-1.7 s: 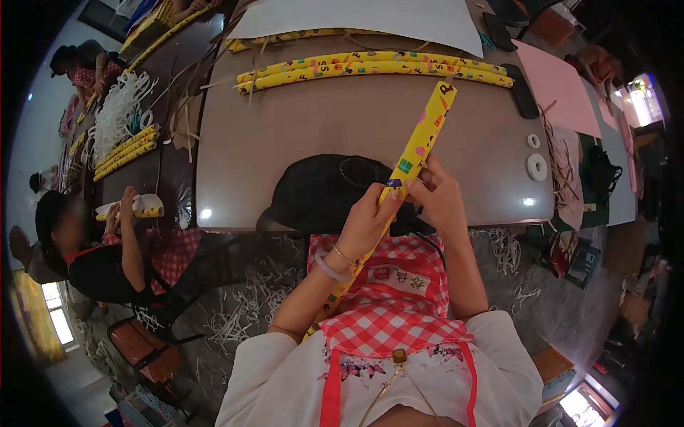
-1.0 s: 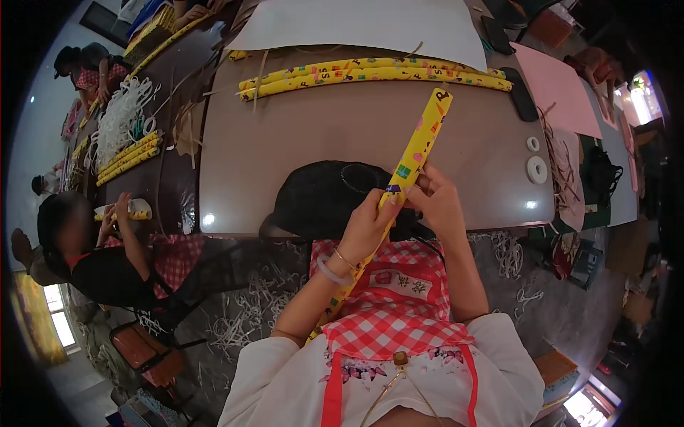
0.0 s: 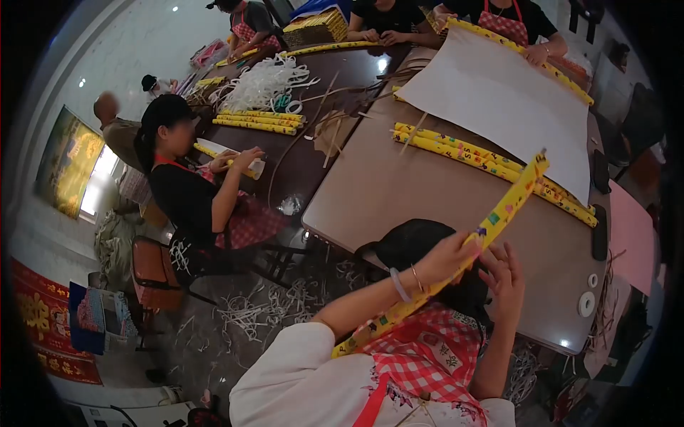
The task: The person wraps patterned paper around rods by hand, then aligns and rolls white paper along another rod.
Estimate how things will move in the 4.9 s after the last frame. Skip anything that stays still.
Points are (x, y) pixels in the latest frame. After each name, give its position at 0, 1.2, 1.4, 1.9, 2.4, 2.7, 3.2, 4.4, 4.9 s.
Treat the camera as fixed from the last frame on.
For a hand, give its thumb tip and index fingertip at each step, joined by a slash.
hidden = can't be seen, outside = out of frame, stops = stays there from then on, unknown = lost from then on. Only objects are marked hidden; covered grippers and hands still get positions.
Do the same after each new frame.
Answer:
yellow patterned wrapped tube: (454, 267) (418, 232) (433, 248) stops
left hand: (479, 237)/(474, 246) (371, 208)/(380, 198) (371, 216)/(380, 209) (369, 220)/(380, 214) (377, 226)/(387, 220) (378, 228)/(387, 224) (377, 231)/(387, 225) (426, 249)/(407, 232) (427, 250)/(409, 234)
right hand: (502, 261)/(503, 242) (513, 300)/(514, 280) (509, 301)/(510, 281) (508, 301)/(510, 281) (492, 280)/(495, 264) (460, 270)/(461, 258) (460, 268)/(458, 260) stops

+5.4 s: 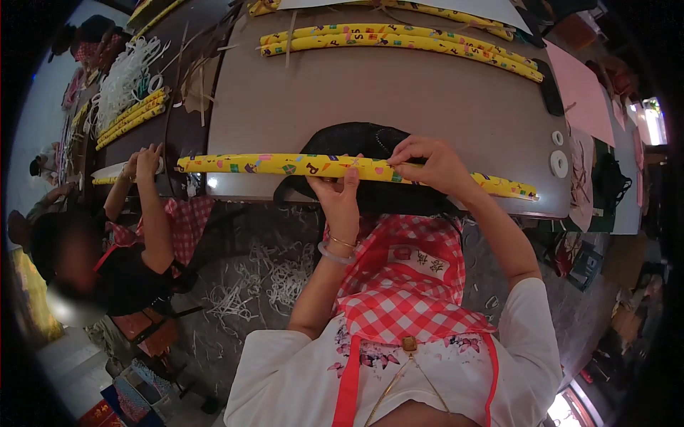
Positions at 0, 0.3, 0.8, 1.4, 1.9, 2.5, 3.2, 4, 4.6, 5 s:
yellow patterned wrapped tube: (359, 169) (360, 168) (369, 170) (382, 174) (388, 174) (373, 174) (365, 157) (401, 54) (414, 57) (414, 57)
left hand: (353, 168)/(320, 154) (350, 168)/(319, 155) (353, 168)/(320, 154) (350, 169)/(330, 156) (350, 169)/(331, 156) (347, 171)/(327, 156) (330, 153)/(326, 137) (343, 52)/(345, 54) (350, 57)/(349, 60) (315, 88)/(312, 85)
right hand: (401, 169)/(393, 162) (400, 168)/(393, 161) (430, 155)/(425, 141) (428, 215)/(431, 200) (466, 208)/(471, 186) (475, 199)/(492, 175) (445, 177)/(453, 151) (464, 64)/(468, 51) (540, 89)/(558, 79) (539, 93)/(559, 85)

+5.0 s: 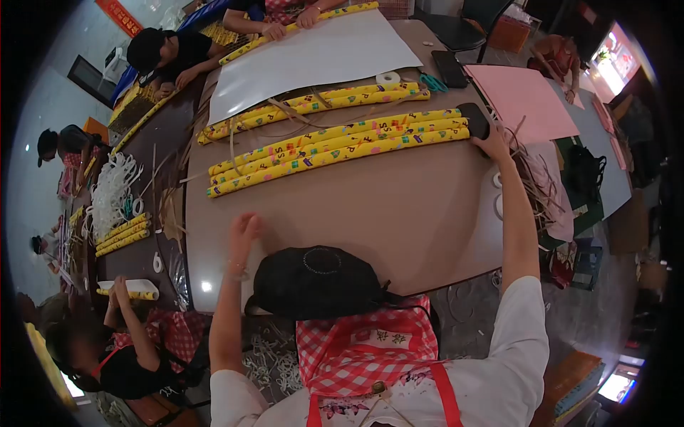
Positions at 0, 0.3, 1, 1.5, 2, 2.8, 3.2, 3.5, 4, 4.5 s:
left hand: (254, 219)/(254, 214) (229, 255)/(217, 245) (230, 254)/(218, 244) (229, 253)/(217, 243) (231, 253)/(219, 244) (231, 252)/(221, 242) (221, 268)/(214, 261) (226, 359)/(222, 352) outside outside
right hand: (471, 140)/(491, 118) (470, 139)/(495, 124) (470, 141)/(495, 128) (414, 244)/(415, 229) (412, 240)/(410, 229) (414, 235)/(411, 227) (416, 236)/(412, 230) (412, 235)/(410, 227) (218, 353)/(209, 341) (204, 374)/(199, 366)

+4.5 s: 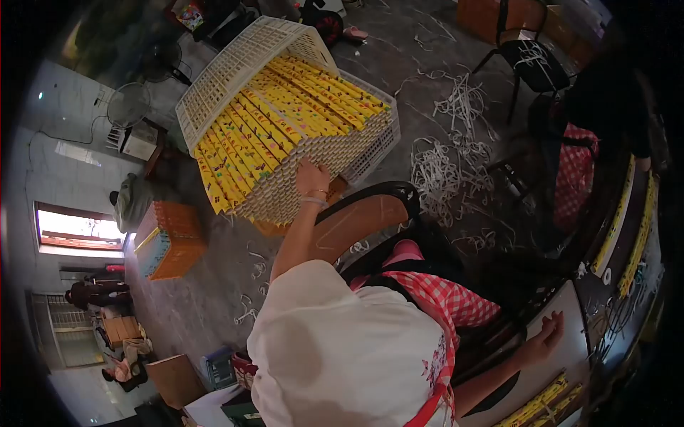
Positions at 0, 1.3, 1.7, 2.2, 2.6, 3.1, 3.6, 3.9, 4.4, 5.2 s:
yellow patterned tube with a loose white flap: hidden (292, 107) (507, 149) (589, 338) (523, 414) (513, 402) outside outside (472, 410) (467, 400)
left hand: (318, 165)/(302, 158) (334, 143)/(307, 129) (495, 281)/(490, 299) (500, 384)/(513, 384) (457, 396)/(467, 403) (410, 420)/(427, 422) outside outside (498, 421)/(501, 426) (500, 410)/(503, 415)
right hand: (556, 324)/(563, 313) (539, 355)/(547, 347) (531, 389)/(539, 386) outside outside outside outside outside outside outside

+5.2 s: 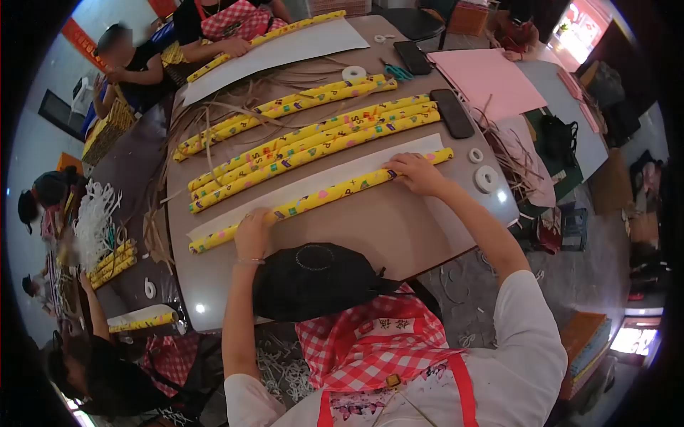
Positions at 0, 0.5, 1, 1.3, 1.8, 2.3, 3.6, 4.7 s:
yellow patterned tube with a loose white flap: (321, 196) (324, 219) (331, 223) stops
small white tape roll: (476, 155) (476, 155) (476, 155) (476, 155) (476, 155) (477, 157) (327, 333) (333, 339)
left hand: (271, 220)/(267, 211) (273, 241)/(271, 235) (277, 245)/(276, 244) (277, 246)/(275, 246) (288, 290)/(290, 280) (351, 330)/(355, 320) (317, 342)/(310, 331) (317, 353)/(311, 350)
right hand: (399, 179)/(387, 166) (409, 206)/(394, 192) (418, 218)/(405, 202) (417, 221)/(408, 200) (491, 194)/(494, 180) (479, 162)/(480, 154) (325, 353)/(321, 341) (338, 357)/(336, 343)

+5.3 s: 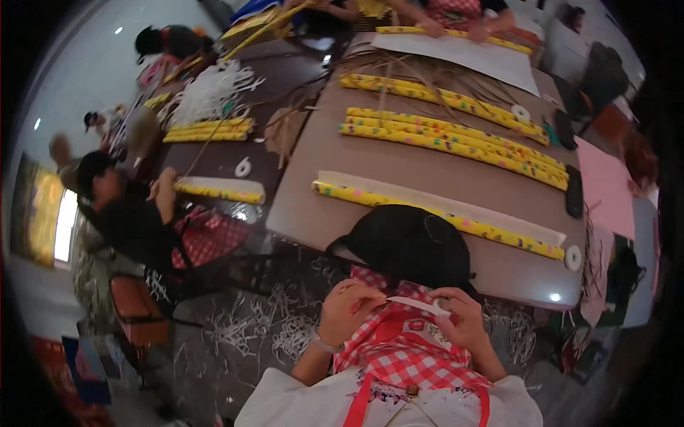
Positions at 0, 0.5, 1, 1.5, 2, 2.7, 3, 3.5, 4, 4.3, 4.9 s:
small white tape roll: (441, 307) (452, 291) (442, 239) (423, 190) (416, 185) stops
left hand: (381, 299)/(375, 292) (310, 263)/(307, 256) (305, 203)/(303, 200) (316, 173)/(314, 167) (318, 174)/(316, 170) (321, 172)/(319, 170) (321, 173)/(311, 165) stops
right hand: (437, 317)/(439, 307) (444, 291)/(451, 293) (425, 238)/(434, 228) (410, 188)/(414, 189) (404, 184)/(406, 186) stops

